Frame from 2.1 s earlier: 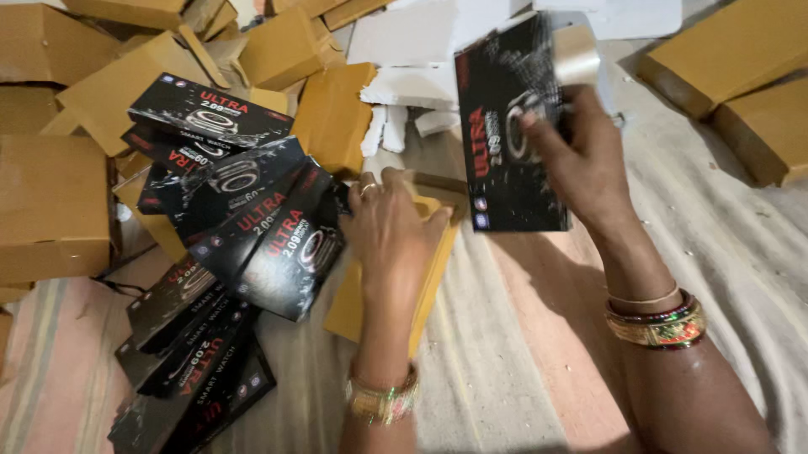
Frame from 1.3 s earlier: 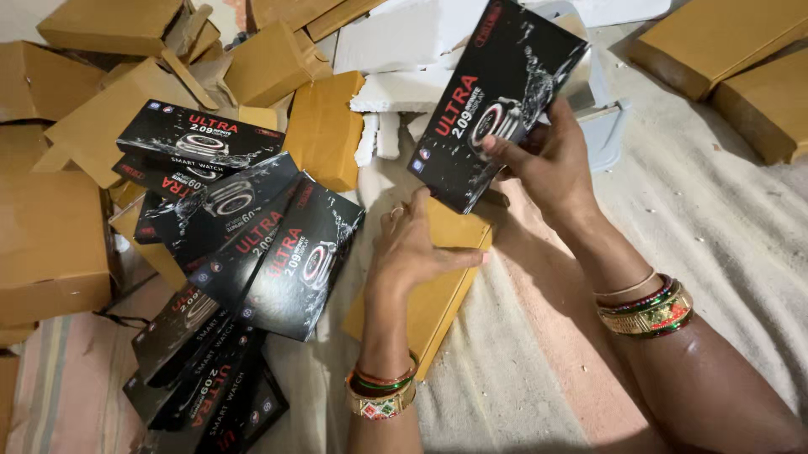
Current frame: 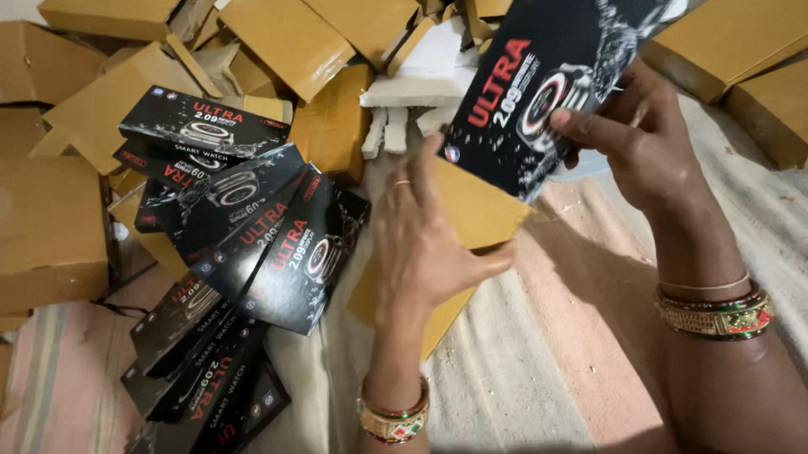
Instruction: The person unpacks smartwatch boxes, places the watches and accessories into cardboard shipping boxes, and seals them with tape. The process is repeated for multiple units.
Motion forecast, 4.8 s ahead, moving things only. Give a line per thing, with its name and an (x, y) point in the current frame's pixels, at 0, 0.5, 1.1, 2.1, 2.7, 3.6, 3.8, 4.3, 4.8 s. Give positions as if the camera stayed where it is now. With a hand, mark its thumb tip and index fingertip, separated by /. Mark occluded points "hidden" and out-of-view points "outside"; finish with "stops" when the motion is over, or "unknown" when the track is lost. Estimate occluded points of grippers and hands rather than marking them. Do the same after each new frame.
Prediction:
black smartwatch box: (549, 82) (466, 144) (427, 181) hidden hidden hidden hidden hidden hidden
brown cardboard shipping box: (448, 246) (436, 246) (419, 263) (421, 266) (408, 272) (411, 272) (409, 276) stops
strip of clear tape: hidden hidden hidden hidden hidden (588, 105) (598, 100) (610, 94) (607, 128)
left hand: (509, 245)/(429, 128) (487, 232)/(395, 128) (464, 227)/(388, 152) (400, 173)/(379, 140) (391, 186)/(377, 186) (397, 176)/(386, 179) (394, 177)/(384, 177) (401, 176)/(387, 181) (402, 175)/(387, 179)
right hand: (551, 114)/(557, 70) (506, 129)/(537, 67) (485, 151)/(494, 131) (457, 193)/(451, 182) (425, 256)/(419, 195) (602, 85)/(611, 106) (619, 81)/(618, 85) (637, 83)/(638, 94) (614, 127)/(617, 135)

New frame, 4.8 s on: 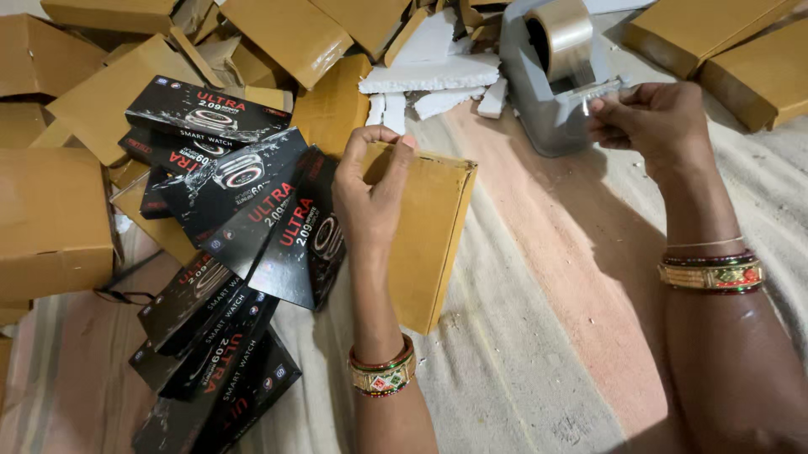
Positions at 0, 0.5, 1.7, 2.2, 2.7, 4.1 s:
brown cardboard shipping box: (420, 237) (404, 225) (455, 195) (464, 196) (456, 192) (506, 179)
strip of clear tape: (591, 101) (592, 97) (497, 148) (484, 128) (474, 129) hidden
left hand: (408, 137)/(393, 144) (368, 138)/(361, 137) (453, 154)/(422, 128) (480, 159)/(444, 135) (458, 182)/(439, 141) (485, 236)/(467, 185)
right hand: (598, 98)/(600, 107) (598, 99)/(598, 109) (516, 130)/(514, 120) (481, 140)/(553, 1) (502, 153)/(545, 82) (534, 85)/(536, 81)

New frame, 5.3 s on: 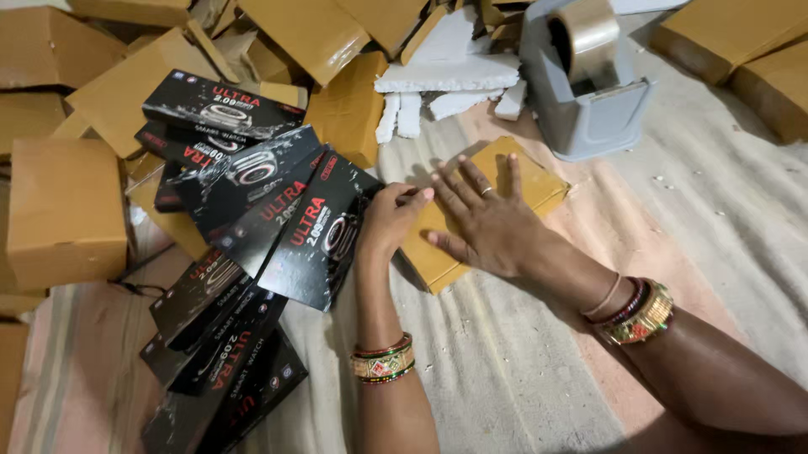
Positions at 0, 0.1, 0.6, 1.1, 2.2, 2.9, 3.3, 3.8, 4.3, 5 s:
brown cardboard shipping box: (480, 214) (470, 220) (457, 175) (442, 205) (714, 35) (683, 55) stops
black smartwatch box (lid): (321, 230) (321, 230) (321, 230) (321, 230) (324, 207) (408, 184) (439, 175) (436, 172) (428, 184) (486, 156)
white plastic box tray: hidden hidden hidden hidden hidden hidden hidden (481, 230) (437, 215) (404, 188)
left hand: (428, 195)/(416, 196) (428, 195)/(415, 194) (347, 180)/(349, 146) (373, 160)/(392, 160) (308, 192)/(284, 182) (418, 192)/(398, 172) (415, 177)/(423, 161) (441, 191)/(436, 152) (394, 159)/(442, 154) (380, 153)/(410, 144)
right hand: (429, 232)/(439, 173) (445, 210)/(467, 156) (586, 90)/(531, 114) (475, 187)/(484, 137) (682, 102)/(683, 111) (467, 205)/(470, 157) (460, 209)/(467, 154) (464, 200)/(458, 159) (456, 211)/(454, 162) (482, 190)/(507, 143)

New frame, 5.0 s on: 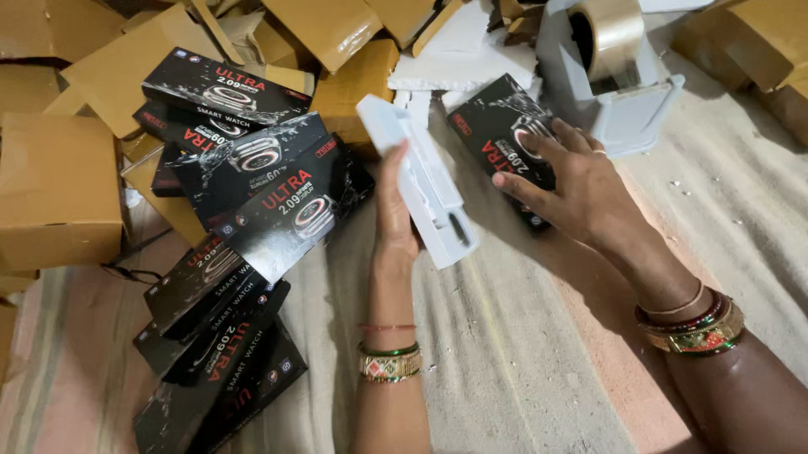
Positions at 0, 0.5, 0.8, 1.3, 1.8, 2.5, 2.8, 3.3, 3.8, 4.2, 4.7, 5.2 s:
white plastic box tray: (419, 180) (428, 186) (340, 183) (355, 180) (342, 182) (356, 183) (361, 182) (376, 184) (393, 180) (401, 179) (385, 178) (340, 186)
smartwatch body: hidden (432, 258) (432, 258) (442, 263) (522, 149) (584, 148) (585, 149) (537, 206) (493, 174) (476, 184) (451, 196) (404, 196)
left hand: (398, 142)/(427, 135) (447, 173)/(387, 151) (302, 183)/(335, 136) (306, 183)/(353, 120) (289, 186)/(329, 125) (311, 181)/(351, 126) (319, 180)/(354, 126) (331, 177)/(375, 127) (362, 187)/(375, 129) (369, 187)/(389, 126) (345, 191)/(368, 126) (294, 200)/(315, 134)
right hand: (502, 185)/(529, 137) (510, 173)/(519, 134) (447, 254)/(437, 238) (446, 286)/(439, 259) (577, 95)/(505, 127) (652, 84)/(560, 116) (654, 83)/(559, 118) (501, 190)/(506, 204) (508, 163)/(510, 147) (488, 182)/(499, 176) (489, 175)/(493, 191) (432, 255)/(418, 235)

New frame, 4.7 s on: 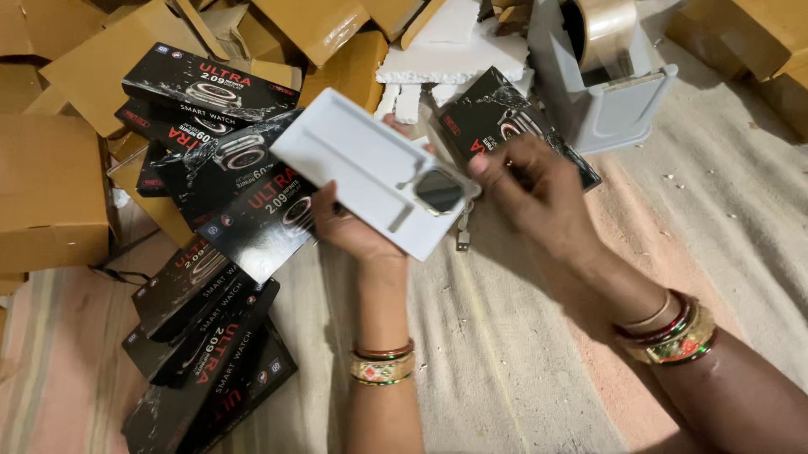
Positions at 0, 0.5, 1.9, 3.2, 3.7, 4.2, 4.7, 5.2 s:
white plastic box tray: (372, 173) (327, 182) (428, 176) (390, 181) (430, 182) (340, 183) (343, 185) (396, 177)
smartwatch body: (438, 190) (392, 191) (487, 230) (448, 214) (488, 225) (396, 192) (402, 196) (454, 201)
black watch strap: hidden (409, 170) (421, 139) (382, 157) (423, 137) (323, 154) (327, 157) (383, 152)
black watch strap with buckle: hidden hidden hidden (465, 120) (444, 154) (343, 161) (346, 162) (401, 156)
white charging cable: (465, 230) (465, 230) (465, 230) (465, 230) (464, 231) (464, 232) (465, 225) (472, 140)
left hand: (330, 188)/(354, 119) (278, 199)/(299, 129) (395, 175)/(423, 130) (349, 181)/(391, 130) (397, 175)/(423, 144) (288, 194)/(322, 130) (291, 193)/(325, 127) (346, 170)/(374, 126)
right hand: (478, 168)/(484, 183) (423, 251)/(408, 230) (456, 184)/(459, 160) (487, 131)/(498, 125) (462, 166)/(460, 152) (443, 223)/(445, 185) (442, 216)/(462, 200) (488, 153)/(499, 135)

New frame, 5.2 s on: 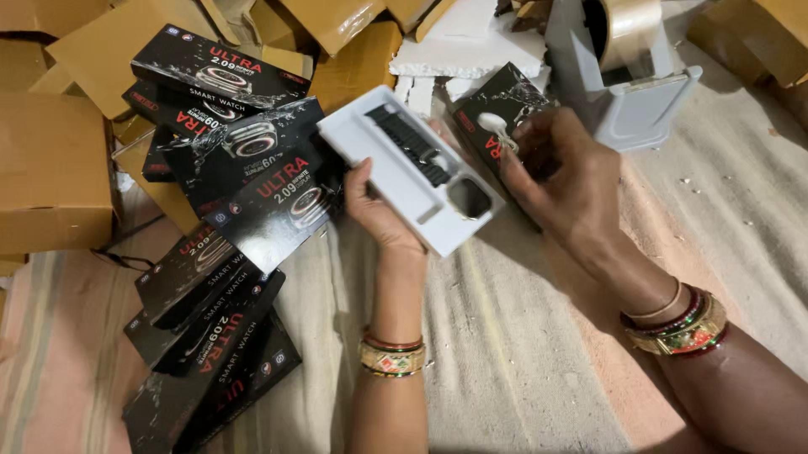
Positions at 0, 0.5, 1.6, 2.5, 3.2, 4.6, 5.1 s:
black smartwatch box (lid): (505, 120) (505, 120) (505, 120) (502, 109) (433, 167) (489, 151) (564, 75)
white plastic box tray: (410, 170) (439, 174) (408, 173) (395, 172) (372, 131) hidden hidden
black watch strap: (407, 143) (448, 128) (404, 144) (360, 119) hidden hidden hidden
black watch strap with buckle: (417, 149) (456, 138) (414, 153) hidden hidden hidden hidden
white charging cable: (500, 134) (438, 185) (396, 184) (382, 183) hidden hidden hidden
white paper leaflet: (444, 136) hidden (470, 128) (402, 159) hidden hidden hidden
brown cardboard shipping box: (331, 19) (331, 19) (331, 19) (331, 19) (331, 19) outside (319, 57)
left hand: (362, 161)/(390, 118) (395, 147)/(452, 110) (351, 157)/(387, 114) (341, 169)/(385, 119) (373, 146)/(413, 125) (303, 30)/outside (256, 43)/(225, 9)
right hand: (509, 149)/(522, 131) (474, 171)/(471, 167) (501, 137)/(496, 127) (493, 182)/(530, 98) (441, 236)/(459, 147) (507, 138)/(499, 125) (591, 73)/(578, 58)

